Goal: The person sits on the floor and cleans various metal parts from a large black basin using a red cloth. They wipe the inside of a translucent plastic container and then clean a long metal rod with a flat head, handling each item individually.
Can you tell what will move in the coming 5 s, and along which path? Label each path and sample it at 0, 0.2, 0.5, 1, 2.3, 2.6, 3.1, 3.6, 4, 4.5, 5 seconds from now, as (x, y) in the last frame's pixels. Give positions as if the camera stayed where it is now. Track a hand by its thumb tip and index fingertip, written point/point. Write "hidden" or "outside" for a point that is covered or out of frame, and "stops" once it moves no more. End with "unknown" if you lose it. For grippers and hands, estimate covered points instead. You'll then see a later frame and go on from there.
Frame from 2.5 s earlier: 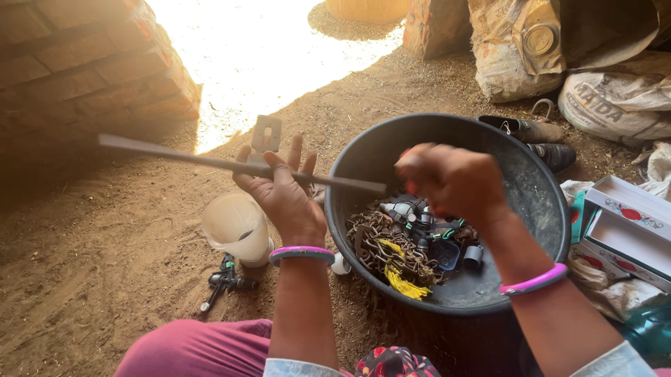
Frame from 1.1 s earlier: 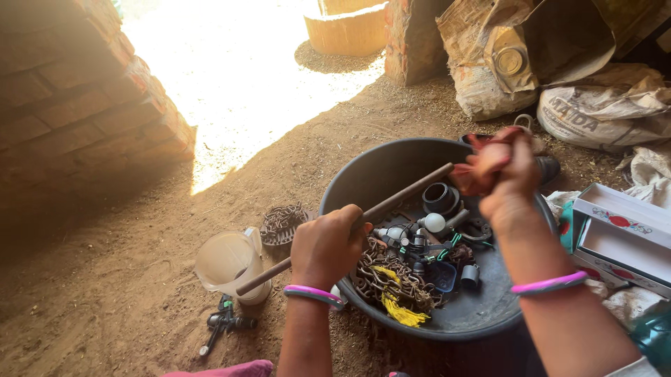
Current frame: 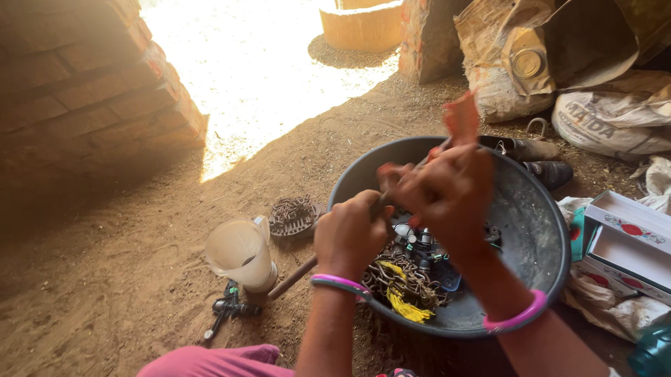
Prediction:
long metal rod with flat slotted plate: (367, 213) (385, 218) (373, 223) (376, 230) (401, 230) (381, 228) (398, 245) (376, 216) (375, 221) (365, 219) (299, 188)
red cloth: (440, 152) (430, 154) (468, 154) (443, 154) (471, 188) (584, 149) (459, 174) (410, 175) (403, 166) (402, 204) (527, 168)
left hand: (387, 210)/(378, 210) (401, 219)/(389, 221) (398, 220)/(387, 224) (405, 226)/(396, 228) (422, 224)/(416, 222) (403, 223)/(396, 224) (424, 243)/(427, 238) (390, 211)/(394, 199) (391, 207)/(382, 205) (381, 211)/(367, 198) (301, 181)/(301, 177)
right hand: (389, 182)/(423, 195) (391, 181)/(407, 186) (469, 141)/(492, 125) (435, 159)/(431, 148) (524, 149)/(499, 150) (604, 107)/(584, 107) (510, 150)/(543, 127) (409, 182)/(400, 172) (389, 196)/(383, 177) (385, 203)/(404, 200) (568, 130)/(550, 155)

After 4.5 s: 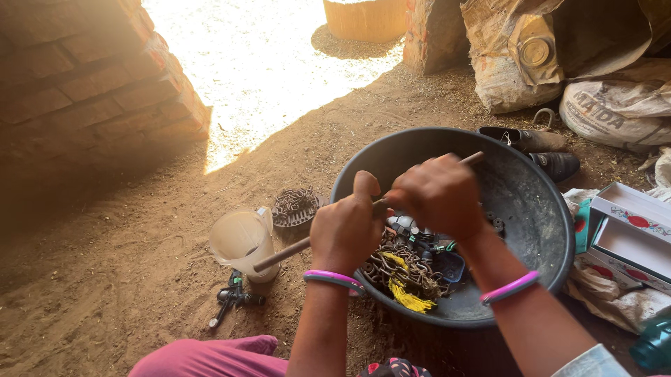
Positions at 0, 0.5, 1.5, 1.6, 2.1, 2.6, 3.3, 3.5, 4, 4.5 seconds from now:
long metal rod with flat slotted plate: (367, 212) (301, 181) (354, 216) (347, 211) (316, 194) (378, 183) (365, 201) (372, 209) (409, 214) (416, 201)
red cloth: (404, 197) (533, 162) (377, 206) (373, 201) (468, 163) (408, 146) (515, 143) (453, 165) (399, 195) (415, 193)
left hand: (383, 205)/(369, 191) (303, 173)/(302, 170) (332, 205)/(352, 191) (321, 201)/(339, 189) (293, 181)/(311, 178) (391, 182)/(397, 173) (373, 185)/(381, 189) (362, 187)/(377, 193) (392, 207)/(416, 197) (381, 199)/(431, 189)
right hand: (387, 195)/(406, 193) (575, 123)/(556, 149) (364, 203)/(387, 207) (373, 194)/(392, 200) (471, 147)/(470, 130) (386, 178)/(387, 168) (546, 102)/(539, 110) (465, 126)/(447, 139) (413, 165)/(405, 172) (437, 169)/(429, 170)

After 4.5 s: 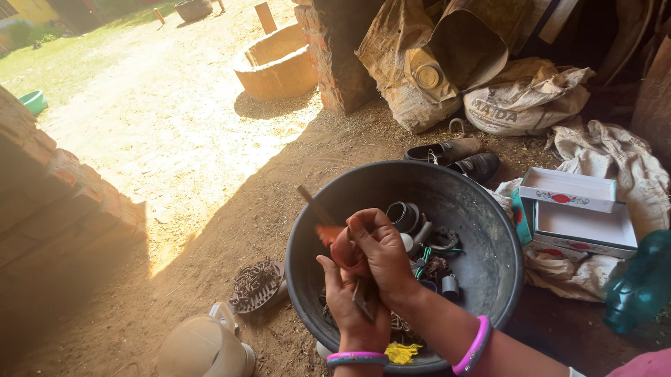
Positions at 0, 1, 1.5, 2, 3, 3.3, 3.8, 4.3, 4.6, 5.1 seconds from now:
long metal rod with flat slotted plate: (351, 251) (340, 259) (328, 275) (331, 277) (333, 279) (331, 277) (320, 270) stops
red cloth: (344, 247) (324, 261) (296, 293) (297, 297) (306, 291) (301, 295) (305, 287) (314, 287) (301, 239) (297, 246)
left hand: (318, 260)/(362, 235) (285, 265)/(329, 236) (281, 283)/(300, 265) (292, 278)/(293, 272) (286, 286)/(302, 270) (283, 291)/(302, 274) (270, 278)/(295, 252) (272, 272)/(302, 239) (266, 279)/(297, 241) (269, 278)/(299, 247)
right hand: (356, 220)/(351, 221) (337, 226)/(332, 228) (303, 252)/(299, 259) (305, 255)/(302, 259) (312, 251)/(309, 254) (308, 254)/(306, 258) (311, 237)/(303, 244) (295, 273)/(301, 262) (278, 288)/(278, 270) (290, 282)/(288, 246)

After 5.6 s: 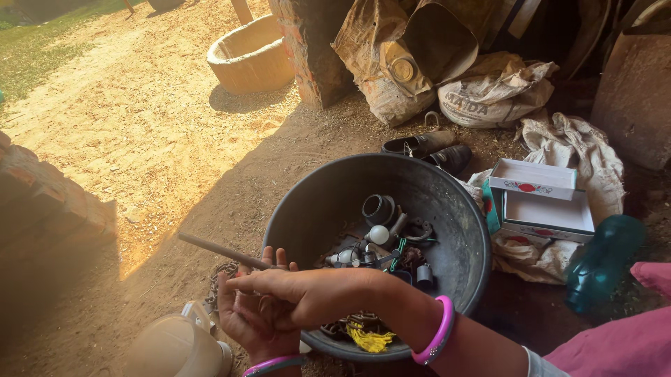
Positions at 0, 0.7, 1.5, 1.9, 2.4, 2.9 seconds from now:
long metal rod with flat slotted plate: (281, 272) (309, 264) (311, 257) (301, 258) (297, 256) (345, 218)
red cloth: (275, 304) (300, 245) (297, 228) (299, 216) (276, 252) (322, 210)
left hand: (219, 281)/(255, 252) (268, 256)/(288, 232) (286, 251)/(301, 229) (254, 250)/(283, 223) (238, 258)/(268, 245) (275, 197)/(319, 210)
right hand: (278, 323)/(232, 288) (308, 205)/(303, 223) (299, 228)/(290, 228) (294, 252)/(298, 203) (276, 273)/(283, 238) (330, 258)/(298, 219)

